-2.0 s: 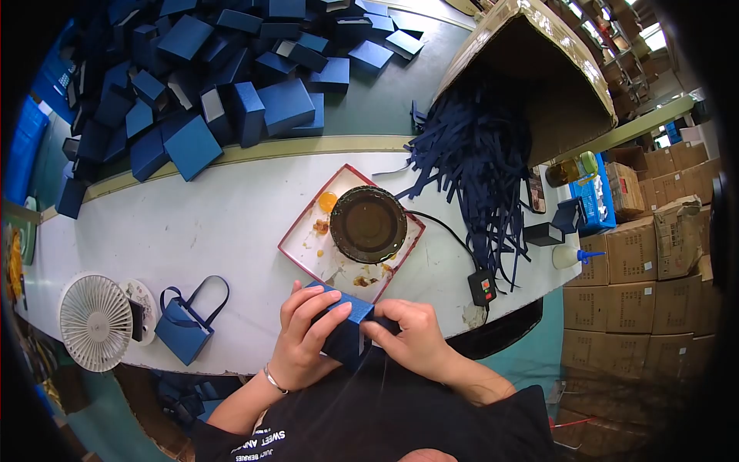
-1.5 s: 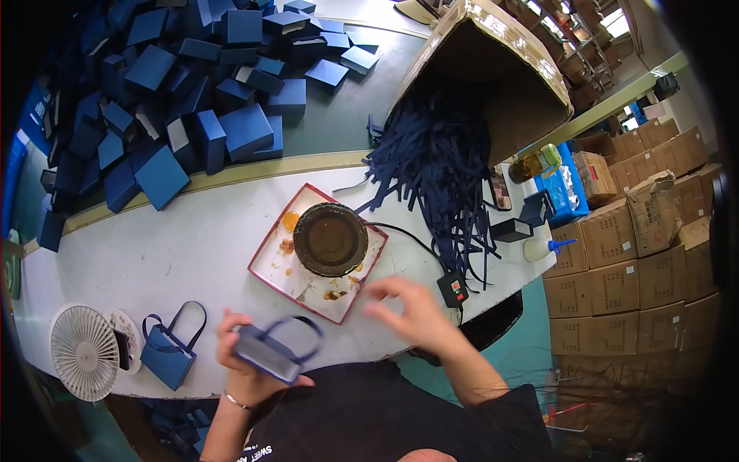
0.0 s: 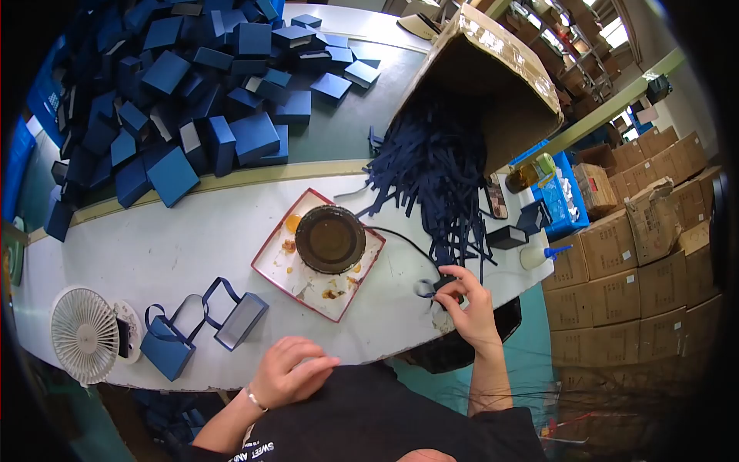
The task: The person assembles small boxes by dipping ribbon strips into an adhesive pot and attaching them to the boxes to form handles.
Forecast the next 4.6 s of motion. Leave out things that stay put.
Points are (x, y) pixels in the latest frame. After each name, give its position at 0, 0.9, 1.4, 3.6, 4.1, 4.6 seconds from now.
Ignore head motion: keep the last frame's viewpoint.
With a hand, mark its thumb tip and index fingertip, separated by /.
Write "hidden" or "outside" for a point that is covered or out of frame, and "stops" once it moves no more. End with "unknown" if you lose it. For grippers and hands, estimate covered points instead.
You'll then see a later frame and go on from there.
navy ribbon strip: (430, 286) (380, 321) (393, 321) hidden hidden hidden
left hand: (326, 367)/(334, 360) (367, 344)/(370, 339) (360, 360)/(361, 354) unknown
right hand: (441, 297)/(442, 272) (392, 343)/(387, 332) (421, 300)/(413, 299) unknown

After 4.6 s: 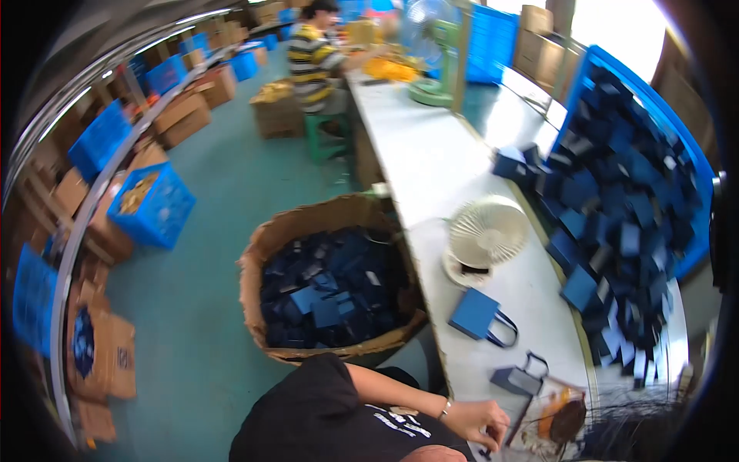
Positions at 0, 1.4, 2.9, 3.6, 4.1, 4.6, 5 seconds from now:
small blue box sleeve: (516, 381) (514, 387) (520, 392) (546, 413) stops
navy ribbon strip: (539, 360) hidden (541, 376) hidden hidden (561, 427) (561, 424)
navy ribbon strip: hidden outside outside (544, 449) (543, 447) (541, 452) (542, 444)
left hand: (492, 450)/(491, 447) (503, 410)/(552, 380) (519, 423)/(552, 371) (544, 425)/(572, 419) (544, 427)/(571, 423) (542, 429)/(575, 418) (541, 426)/(577, 409)
right hand: outside/(543, 456) (553, 457)/(549, 458) (554, 449)/(549, 455) (541, 438)/(543, 443) (543, 434)/(544, 441) (539, 435)/(540, 444) (537, 441)/(543, 437)

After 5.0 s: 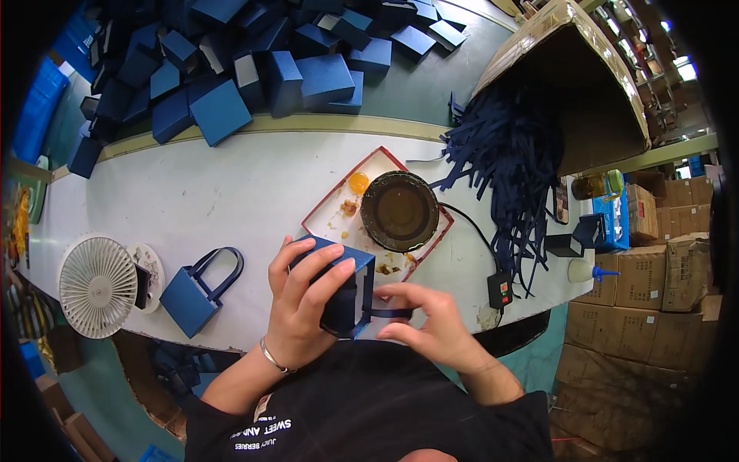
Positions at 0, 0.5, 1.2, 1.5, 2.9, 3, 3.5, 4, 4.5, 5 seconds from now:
small blue box sleeve: (337, 286) (327, 287) (340, 286) hidden (359, 289) (360, 291) (360, 297) (359, 305) (322, 312) (207, 268)
navy ribbon strip: (366, 298) (349, 284) (360, 286) hidden (381, 312) (379, 313) (370, 319) (360, 324) (267, 263) (203, 211)
navy ribbon strip: (393, 313) (427, 300) (423, 290) (424, 287) (419, 298) (419, 299) (415, 306) (407, 314) (379, 321) (258, 219)
left hand: (357, 305)/(354, 266) (354, 314)/(326, 257) (361, 312)/(343, 260) unknown
right hand: (377, 326)/(382, 302) (490, 294)/(492, 290) (441, 253)/(436, 262) (433, 242)/(430, 253) (395, 296)/(402, 297) (394, 295)/(401, 297) (392, 302)/(400, 302) (385, 309)/(399, 309) (360, 324)/(369, 289) (355, 325)/(350, 320)

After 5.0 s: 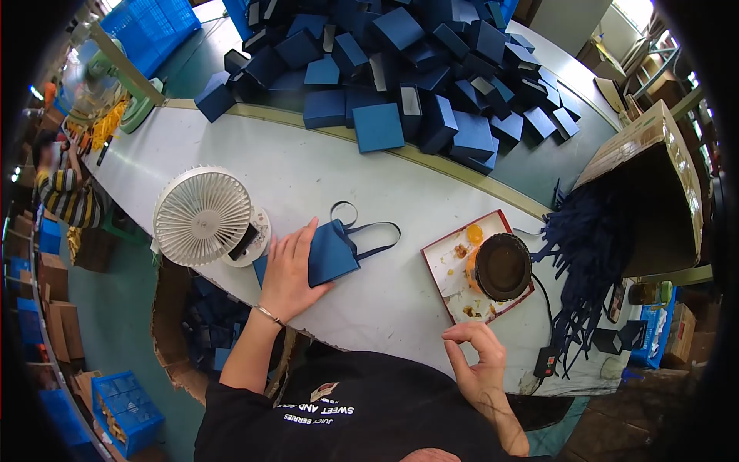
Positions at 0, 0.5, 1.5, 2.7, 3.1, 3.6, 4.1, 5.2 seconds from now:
small blue box sleeve: (328, 253) (294, 276) hidden hidden hidden hidden hidden hidden
blue box with two ribbon handles: (268, 269) (300, 281) hidden hidden hidden hidden hidden hidden
small teal-blue box sleeve: (378, 127) (378, 127) (378, 127) (409, 102) (421, 104) (379, 235) (383, 242) (406, 297)
small blue box sleeve: (410, 110) (410, 110) (410, 110) (423, 105) (431, 109) (385, 239) (384, 252) (363, 225)
navy ribbon strip: (345, 204) (341, 244) hidden hidden hidden hidden hidden hidden
navy ribbon strip: (393, 231) (359, 261) hidden hidden hidden hidden hidden hidden
left hand: (326, 284)/(312, 219) (293, 304)/(283, 243) (371, 163)/(357, 108) (417, 128)/(415, 62) (427, 127)/(425, 86) (362, 256)/(399, 208) (362, 270)/(405, 220) (413, 334)/(426, 266)
right hand: (449, 343)/(450, 337) (442, 342)/(442, 338) (465, 356)/(466, 351) (486, 351)/(487, 347) (491, 356)/(491, 352) (557, 328)/(557, 327) (577, 287)/(589, 283) (529, 360)/(526, 358)

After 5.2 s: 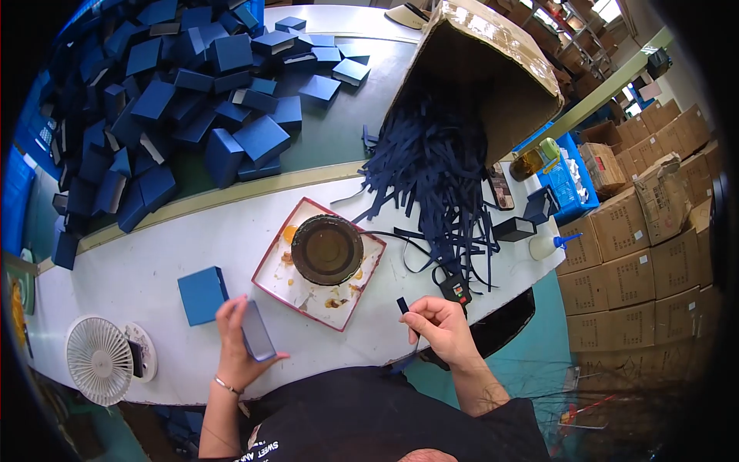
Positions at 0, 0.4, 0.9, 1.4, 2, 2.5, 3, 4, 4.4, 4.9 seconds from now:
small teal-blue box sleeve: (255, 331) (267, 330) (265, 326) (268, 322) (265, 321) (285, 314) (287, 317) (286, 316) (282, 321) (285, 329)
navy ribbon strip: (412, 335) (393, 327) (398, 322) (381, 313) (379, 317) (367, 319) (346, 336) (347, 331) (362, 317) (367, 327)
left hand: (289, 356)/(245, 300) (303, 353)/(251, 299) (302, 350)/(251, 292) (305, 346)/(252, 293) (305, 345)/(248, 292) (319, 337)/(272, 280) (306, 332)/(311, 311) (309, 334)/(293, 294) (301, 340)/(283, 298) (303, 351)/(287, 311)
right hand: (405, 318)/(403, 318) (396, 287)/(390, 286) (386, 294)/(386, 299) (358, 274)/(360, 284) (355, 276)/(358, 285) (346, 320)/(349, 320) (326, 340)/(336, 337) (368, 342)/(366, 330) (426, 303)/(430, 296) (401, 271)/(391, 278)

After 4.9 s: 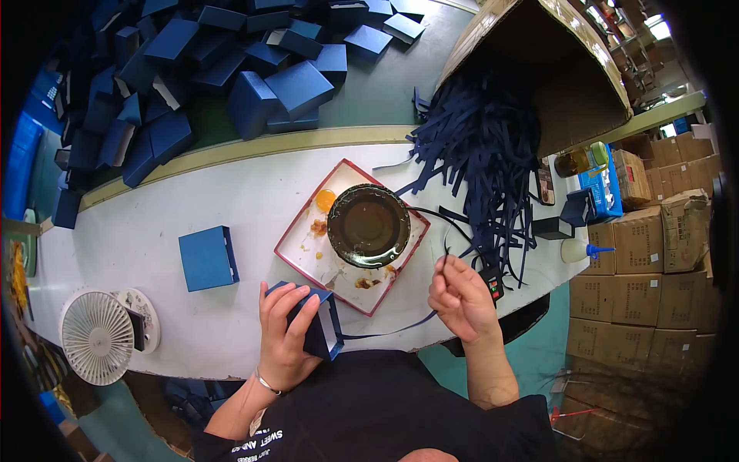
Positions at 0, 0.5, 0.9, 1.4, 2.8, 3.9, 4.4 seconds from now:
small teal-blue box sleeve: (314, 320) (320, 315) (325, 312) (328, 310) (342, 327) (273, 322) (276, 327)
navy ribbon strip: (410, 327) (400, 303) (403, 299) (405, 298) (390, 330) (228, 289) hidden
navy ribbon strip: hidden hidden hidden hidden hidden (554, 269) (432, 327)
left hand: (328, 339)/(319, 300) (335, 336)/(325, 295) (337, 333)/(331, 290) (340, 332)/(333, 287) (352, 346)/(357, 318) (282, 366)/(257, 351) (300, 365)/(292, 303)
right hand: (452, 264)/(441, 271) (406, 258)/(406, 266) (404, 254)/(409, 264) (401, 252)/(409, 263) (369, 326)/(383, 328) (548, 271)/(548, 273) (421, 282)/(417, 288)

